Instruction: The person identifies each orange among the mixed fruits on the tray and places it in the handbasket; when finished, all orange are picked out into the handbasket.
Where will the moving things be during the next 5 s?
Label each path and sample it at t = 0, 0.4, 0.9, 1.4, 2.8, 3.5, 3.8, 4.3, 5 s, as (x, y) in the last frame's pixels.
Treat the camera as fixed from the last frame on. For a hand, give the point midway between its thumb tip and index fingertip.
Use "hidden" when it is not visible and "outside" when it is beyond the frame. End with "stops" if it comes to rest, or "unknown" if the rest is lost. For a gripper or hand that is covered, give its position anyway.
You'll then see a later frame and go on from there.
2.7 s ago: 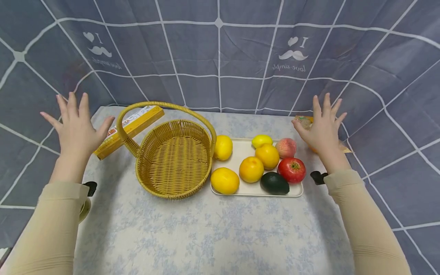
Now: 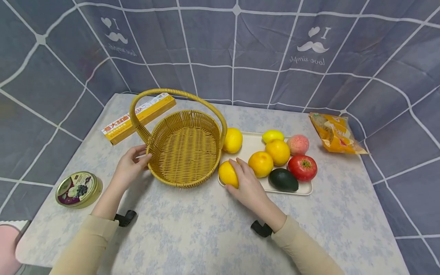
orange: (230, 173) (230, 174) (212, 163) (189, 163) (192, 169) stops
right hand: (225, 173) (226, 175) (209, 163) (185, 161) (241, 152) (254, 158) (253, 161) (249, 167) (249, 166)

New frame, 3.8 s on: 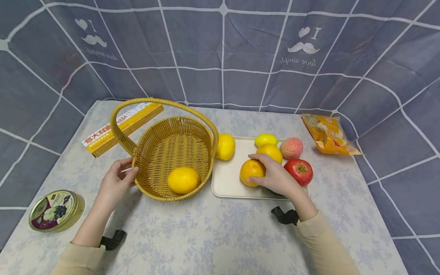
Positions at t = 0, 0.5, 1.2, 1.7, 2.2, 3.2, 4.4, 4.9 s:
orange: (252, 173) (250, 176) (248, 175) (242, 173) (214, 175) (184, 151) (188, 154) (193, 156)
right hand: (247, 168) (243, 175) (243, 173) (238, 171) (211, 169) (181, 147) (185, 154) (186, 158)

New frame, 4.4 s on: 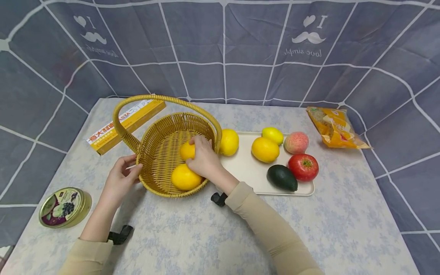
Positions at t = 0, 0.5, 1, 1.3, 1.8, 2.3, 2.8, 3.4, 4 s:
orange: (228, 142) (228, 142) (228, 142) (228, 142) (228, 142) (228, 142) (228, 143) (241, 146) (189, 156)
right hand: (187, 152) (188, 155) (233, 136) (231, 131) (228, 133) (227, 136) (229, 137) (242, 140) (186, 152)

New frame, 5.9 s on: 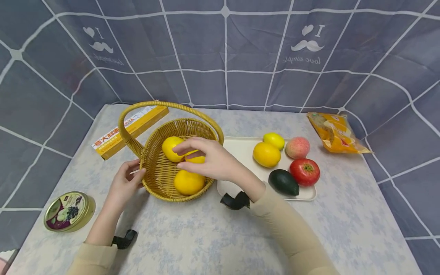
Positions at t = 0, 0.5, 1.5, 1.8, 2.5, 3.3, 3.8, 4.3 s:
orange: (267, 154) (267, 154) (267, 154) (266, 154) (263, 155) (252, 157) (205, 167) (167, 165)
right hand: (174, 158) (257, 148) (271, 149) (269, 152) (265, 153) (255, 158) (207, 166) (166, 164)

